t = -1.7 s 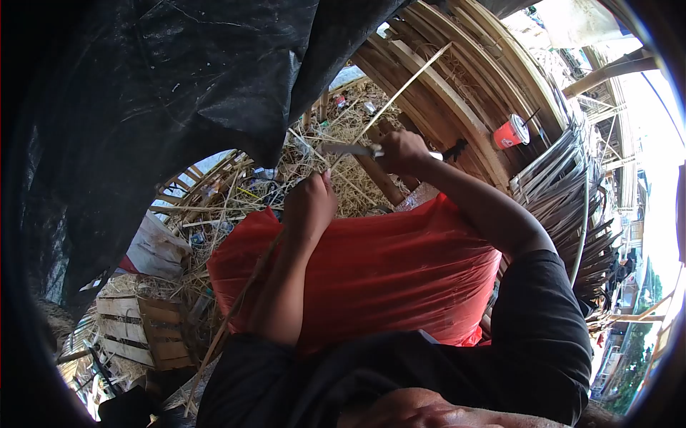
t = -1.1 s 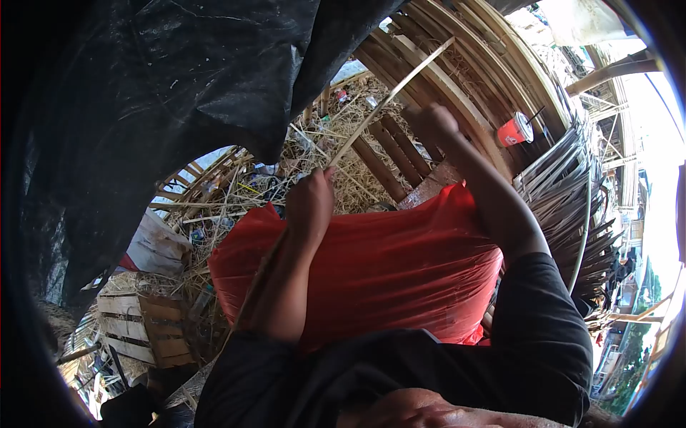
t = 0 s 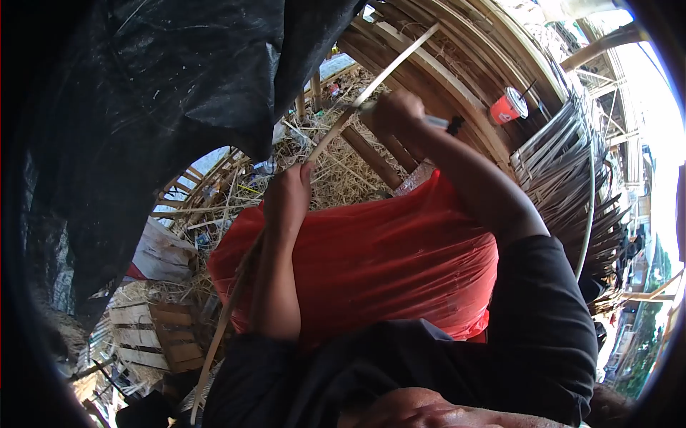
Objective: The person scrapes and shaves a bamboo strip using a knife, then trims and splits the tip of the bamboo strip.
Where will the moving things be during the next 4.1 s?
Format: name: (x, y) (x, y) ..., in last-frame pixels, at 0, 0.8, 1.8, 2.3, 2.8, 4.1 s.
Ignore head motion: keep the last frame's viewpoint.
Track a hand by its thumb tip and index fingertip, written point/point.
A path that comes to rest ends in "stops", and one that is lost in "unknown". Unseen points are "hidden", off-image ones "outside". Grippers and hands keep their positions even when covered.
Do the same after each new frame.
knife with metal handle: (375, 109) (430, 80) (435, 82) (426, 80) (411, 76) (387, 115)
left hand: (309, 164)/(303, 176) (300, 161)/(292, 172) (303, 160)/(291, 174) (300, 158)/(289, 172) (299, 159)/(288, 176) (301, 160)/(292, 177)
right hand: (383, 117)/(391, 116) (425, 89)/(436, 97) (412, 71)/(425, 88) (410, 65)/(420, 84) (396, 78)/(410, 93) (374, 125)/(393, 115)

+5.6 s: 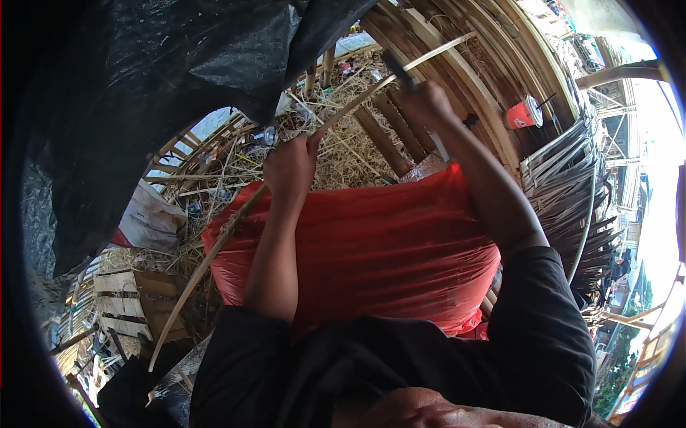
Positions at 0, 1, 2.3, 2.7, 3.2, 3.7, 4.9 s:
long bamboo strip: (320, 132) (318, 131) (317, 131) (332, 128) (337, 125) (349, 132) (339, 142)
knife with metal handle: (413, 90) (383, 110) (370, 109) (389, 90) (424, 57) (463, 63) (478, 72)
left hand: (312, 136)/(301, 149) (318, 134)/(304, 151) (318, 133)/(303, 148) (331, 136)/(312, 151) (334, 142)/(322, 150) (348, 141)/(330, 154) (337, 143)/(321, 163)
right hand: (398, 84)/(413, 103) (371, 107)/(389, 118) (356, 106)/(379, 121) (360, 90)/(381, 105) (405, 57)/(412, 68) (450, 54)/(456, 76) (469, 55)/(476, 87)

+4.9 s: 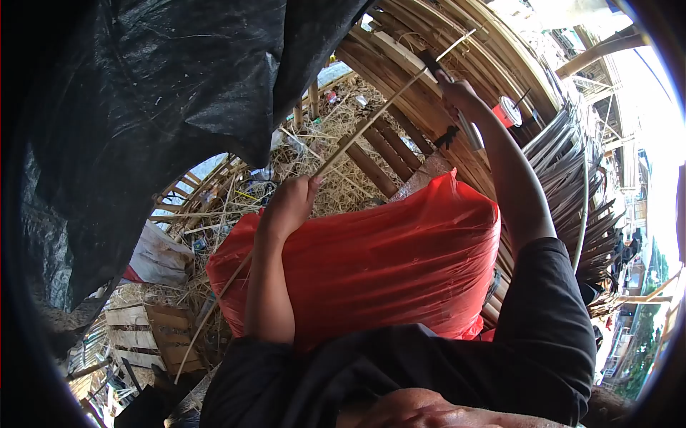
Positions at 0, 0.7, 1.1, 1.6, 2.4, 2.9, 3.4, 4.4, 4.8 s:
long bamboo strip: (319, 173) (316, 172) (313, 171) (306, 166) (298, 163) (299, 164) (300, 159) (310, 156) (310, 159)
knife with metal handle: (447, 85) (422, 92) (395, 110) (378, 112) (375, 100) (330, 142) (327, 140) (351, 120) (334, 138)
left hand: (318, 175)/(306, 194) (311, 175)/(300, 196) (310, 172)/(301, 193) (301, 171)/(292, 189) (296, 169)/(287, 184) (295, 175)/(291, 185) (299, 168)/(291, 178) (302, 168)/(297, 183) (302, 170)/(301, 182)
right hand: (436, 70)/(447, 100) (416, 84)/(429, 108) (385, 104)/(400, 120) (379, 100)/(377, 121) (361, 117)/(368, 128) (328, 138)/(340, 158) (312, 140)/(341, 161) (339, 119)/(353, 131) (320, 135)/(347, 167)

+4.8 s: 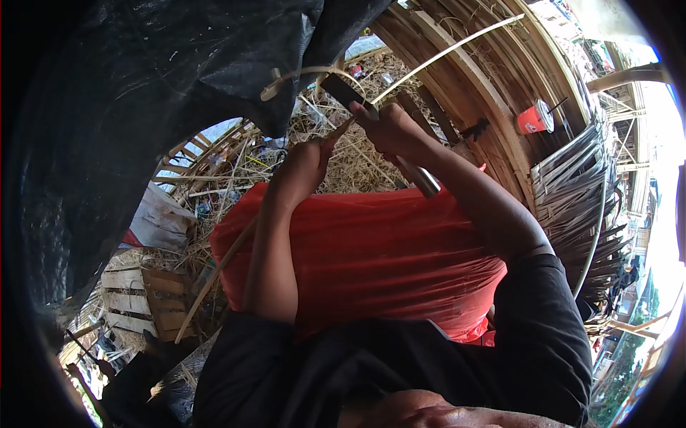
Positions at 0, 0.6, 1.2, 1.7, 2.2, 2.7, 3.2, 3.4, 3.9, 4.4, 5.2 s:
knife with metal handle: (369, 112) (369, 110) (436, 130) (423, 130) (456, 102) (449, 80) (465, 70) (449, 76) (424, 78) (440, 76) (437, 86)
left hand: (328, 143)/(324, 155) (321, 134)/(317, 152) (322, 132)/(318, 152) (322, 133)/(317, 153) (330, 138)/(315, 148) (327, 139)/(309, 152) (326, 140)/(309, 151) (326, 140)/(309, 148) (327, 140)/(309, 151) (325, 140)/(309, 149) (314, 153)/(307, 149)
right hand: (353, 108)/(378, 146) (363, 90)/(395, 147) (408, 132)/(443, 141) (391, 132)/(429, 137) (448, 113)/(448, 114) (436, 70)/(440, 97) (452, 55)/(459, 85) (439, 65)/(448, 93) (409, 70)/(418, 100) (421, 69)/(428, 100) (425, 77)/(438, 106)

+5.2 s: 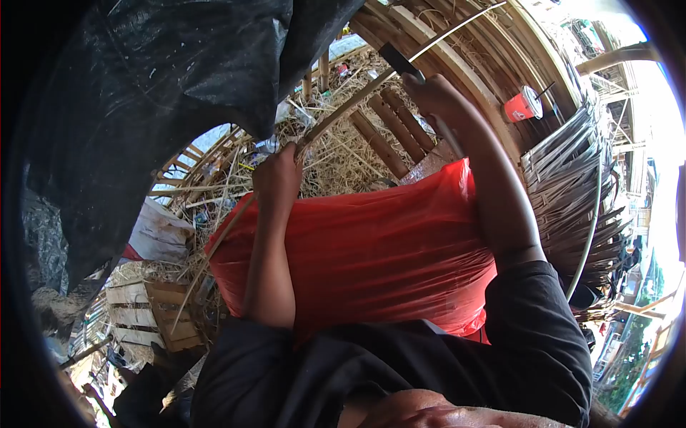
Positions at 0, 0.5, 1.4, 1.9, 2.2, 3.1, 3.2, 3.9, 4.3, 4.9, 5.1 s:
long bamboo strip: (316, 131) (316, 129) (306, 130) (305, 132) (301, 134) (307, 128) (307, 127) (310, 126) (308, 128) stops
knife with metal handle: (417, 80) (431, 74) (384, 89) (342, 120) (375, 97) (396, 84) (369, 104) (353, 114) (356, 109) (348, 110) (349, 110)
left hand: (298, 158)/(291, 154) (304, 150)/(294, 157) (300, 143)/(289, 154) (301, 144)/(290, 155) (298, 145)/(286, 158) (305, 138)/(289, 151) (302, 139)/(287, 152) (307, 139)/(292, 149) stops
right hand: (404, 72)/(420, 100) (417, 65)/(423, 89) (366, 92)/(385, 110) (333, 115)/(357, 139) (363, 93)/(382, 120) (378, 93)/(393, 98) (366, 98)/(381, 111) (352, 112)/(365, 129) (343, 110)/(366, 129) (321, 118)/(358, 124) (321, 108)/(358, 126)

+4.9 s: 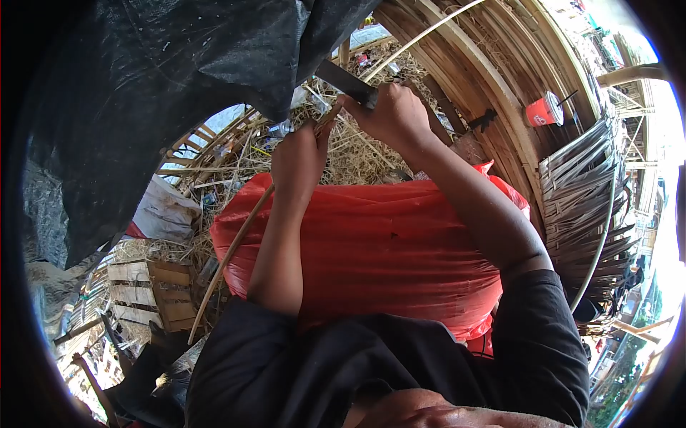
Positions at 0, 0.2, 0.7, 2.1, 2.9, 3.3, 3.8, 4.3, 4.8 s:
long bamboo strip: (326, 118) (327, 117) (326, 117) (335, 117) (339, 107) (339, 111) (325, 114) (372, 107) (431, 69)
knife with metal handle: (371, 97) (372, 97) (373, 97) (393, 90) (409, 73) (392, 83) (482, 53) (480, 78) (432, 84)
left hand: (331, 125)/(315, 136) (329, 125)/(313, 136) (329, 121)/(310, 136) (334, 130)/(316, 145) (329, 125)/(315, 143) (331, 126)/(316, 146) (321, 125)/(302, 142) (307, 157)/(290, 148) (392, 115)/(385, 94)
right hand: (342, 103)/(380, 113) (343, 93)/(379, 115) (354, 69)/(379, 111) (399, 104)/(404, 100) (417, 77)/(429, 74) (408, 89)/(415, 90) (468, 53)/(474, 61) (458, 65)/(461, 84) (422, 91)/(426, 94)

